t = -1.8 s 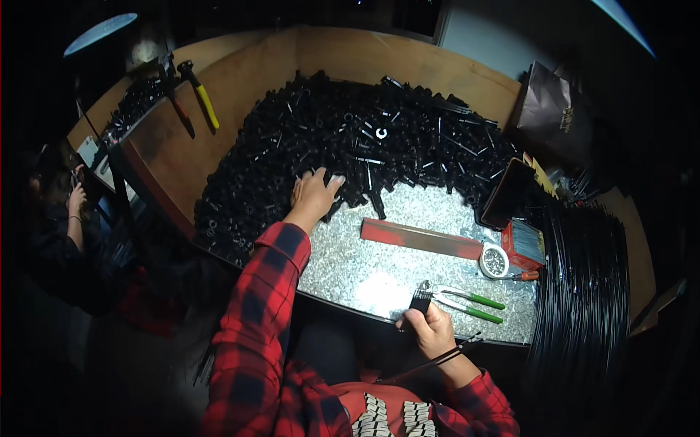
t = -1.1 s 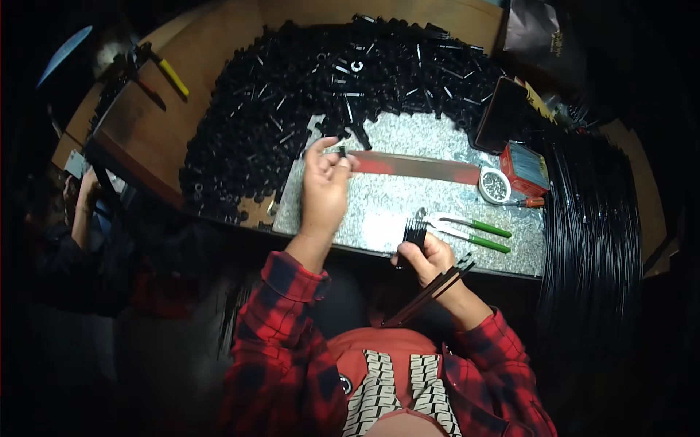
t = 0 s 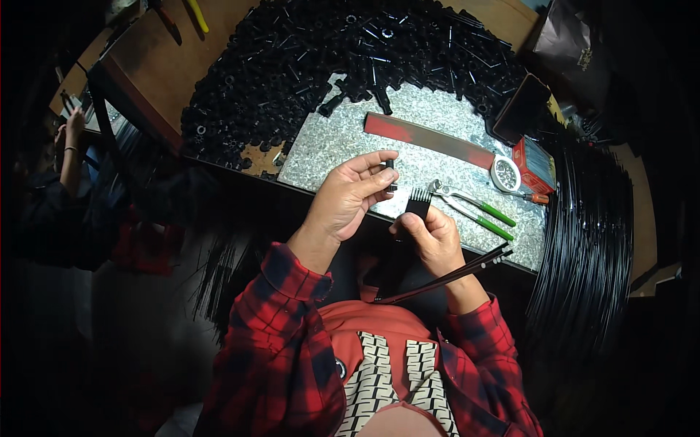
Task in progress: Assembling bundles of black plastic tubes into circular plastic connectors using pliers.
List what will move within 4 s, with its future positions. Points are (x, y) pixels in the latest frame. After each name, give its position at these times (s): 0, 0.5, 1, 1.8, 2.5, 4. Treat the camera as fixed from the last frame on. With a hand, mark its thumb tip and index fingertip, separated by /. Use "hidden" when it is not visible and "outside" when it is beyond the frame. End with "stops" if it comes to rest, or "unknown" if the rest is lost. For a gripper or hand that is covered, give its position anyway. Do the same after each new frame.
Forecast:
bundle of thin black ribs: (417, 210) (415, 208) (414, 206) (413, 207) (411, 208) (391, 216)
left hand: (387, 173)/(394, 156) (391, 173)/(398, 156) (390, 171)/(397, 156) (394, 181)/(406, 170) (399, 198)/(408, 180) (371, 192)/(392, 186)
right hand: (405, 215)/(398, 222) (404, 215)/(399, 219) (402, 212)/(396, 219) (400, 215)/(396, 220) (401, 214)/(398, 219) (387, 219)/(388, 232)

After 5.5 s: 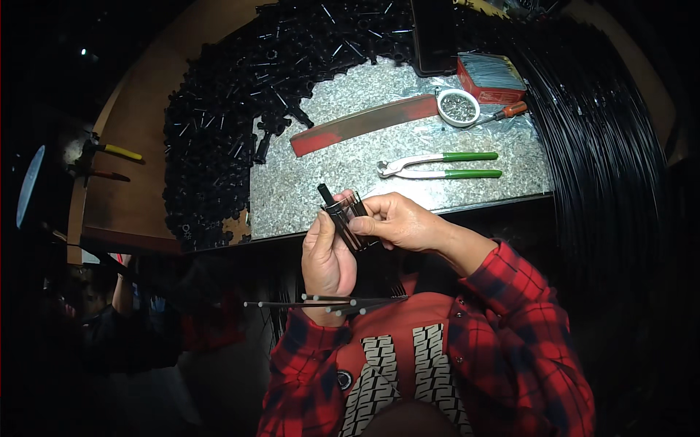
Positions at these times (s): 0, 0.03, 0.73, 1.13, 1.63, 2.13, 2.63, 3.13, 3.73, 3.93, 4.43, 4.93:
bundle of thin black ribs: (350, 227) (350, 227) (356, 233) (360, 232) (346, 227) (353, 226) (363, 225) (370, 230) (370, 233) (371, 235) (370, 233) (361, 229)
small black stemmed connector: (328, 199) (328, 199) (334, 202) (343, 197) (334, 192) (341, 192) (350, 188) (362, 201) hidden hidden hidden hidden
black flanged tube connector: (302, 117) (302, 117) (302, 117) (302, 117) (302, 117) (299, 113) (322, 138) (338, 172) (340, 176) (340, 179) (342, 183) (338, 176)
left hand: (318, 214)/(339, 197) (318, 214)/(340, 196) (324, 216)/(347, 198) (333, 208)/(357, 197) (327, 205)/(341, 195) (331, 206)/(354, 185) (337, 204)/(363, 182) (349, 209)/(384, 205) (350, 215)/(385, 204) (352, 218)/(384, 207) (352, 215)/(385, 208) (339, 209)/(369, 198)
right hand: (350, 223)/(364, 236) (350, 223)/(364, 236) (355, 223)/(365, 232) (363, 221)/(389, 229) (375, 209)/(395, 201) (314, 115)/(310, 114) (322, 129)/(315, 113) (346, 165)/(325, 137) (334, 177)/(339, 144) (333, 183)/(341, 145) (328, 189)/(344, 146) (341, 197)/(337, 147)

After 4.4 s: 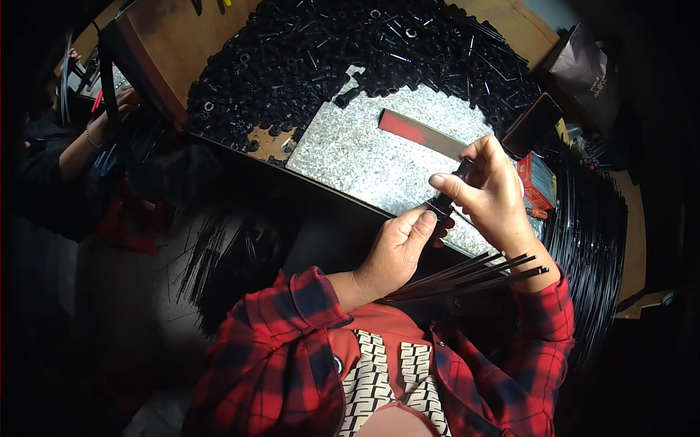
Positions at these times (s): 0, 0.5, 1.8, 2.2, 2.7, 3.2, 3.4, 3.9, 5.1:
bundle of thin black ribs: (431, 236) (423, 228) (404, 237) (397, 234) (394, 227) (398, 226) (394, 225) (391, 226) (385, 223)
black flanged tube connector: (453, 186) (443, 176) (416, 172) (406, 171) (392, 162) (400, 159) (395, 156) (383, 160) (377, 152)
left hand: (435, 213)/(449, 224) (421, 201)/(442, 208) (396, 195)/(421, 198) (395, 196)/(418, 189) (384, 192)/(403, 184) (394, 196)/(411, 180) (388, 193)/(403, 178) (378, 188)/(398, 180) (382, 184)/(405, 168)
right hand: (436, 181)/(468, 161) (433, 193)/(452, 154) (410, 217)/(423, 193) (402, 213)/(404, 220) (405, 209)/(395, 221) (402, 210)/(394, 219) (401, 208)/(392, 218) (398, 210)/(392, 221) (392, 204)/(388, 217)

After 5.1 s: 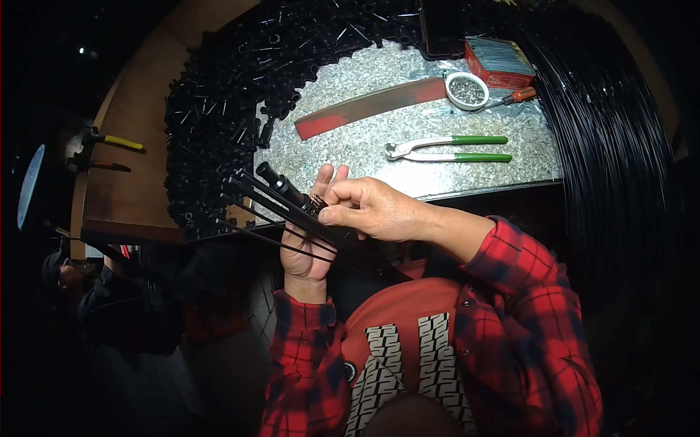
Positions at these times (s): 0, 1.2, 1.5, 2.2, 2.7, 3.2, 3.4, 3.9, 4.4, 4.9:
bundle of thin black ribs: (330, 233) (271, 246) (271, 249) (259, 237) (257, 241) (266, 239) (270, 239) (263, 235) (295, 244) (297, 249)
black flanged tube connector: (280, 184) (234, 208) (235, 219) (232, 216) (232, 226) (246, 228) (251, 223) (239, 219) (280, 232) (283, 241)
green-handled pliers: (446, 149) (446, 149) (446, 149) (446, 149) (446, 149) (446, 149) (446, 149) (448, 148) (439, 123) (392, 177)
left hand: (296, 209)/(326, 169) (254, 232)/(243, 213) (251, 246)/(244, 217) (272, 216)/(233, 203) (272, 224)/(252, 215) (282, 224)/(262, 216) (294, 221)/(273, 210) (282, 215)/(275, 212) (329, 223)/(311, 227) (335, 232)/(313, 235)
right hand: (321, 215)/(334, 223) (276, 243)/(298, 233) (278, 248)/(299, 243) (270, 228)/(292, 223) (282, 234)/(294, 229) (289, 238)/(294, 212) (346, 223)/(341, 190) (480, 161)/(488, 146) (458, 172)/(461, 171) (432, 174)/(442, 152)

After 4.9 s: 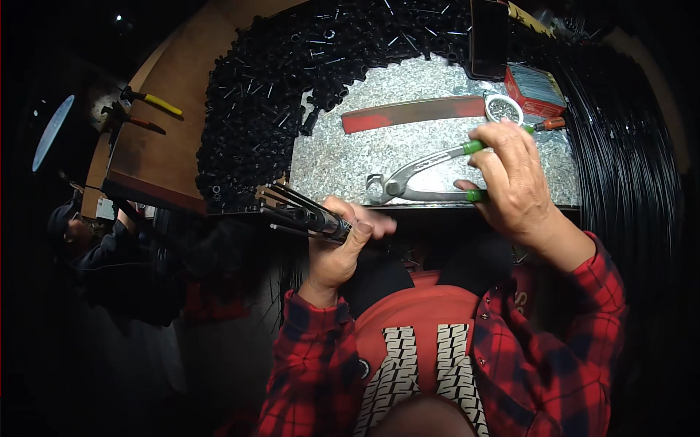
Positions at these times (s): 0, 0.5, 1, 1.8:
black flanged tube connector: (322, 222) (324, 211) stops
green-handled pliers: (432, 178) (415, 191) (409, 244) (408, 246)
left hand: (374, 220)/(351, 220) (384, 234)/(343, 192) (359, 259)/(358, 202) (377, 242)/(361, 209)
right hand: (469, 181)/(481, 162) (458, 187)/(457, 169) (445, 271)/(449, 263) (427, 285)/(436, 274)

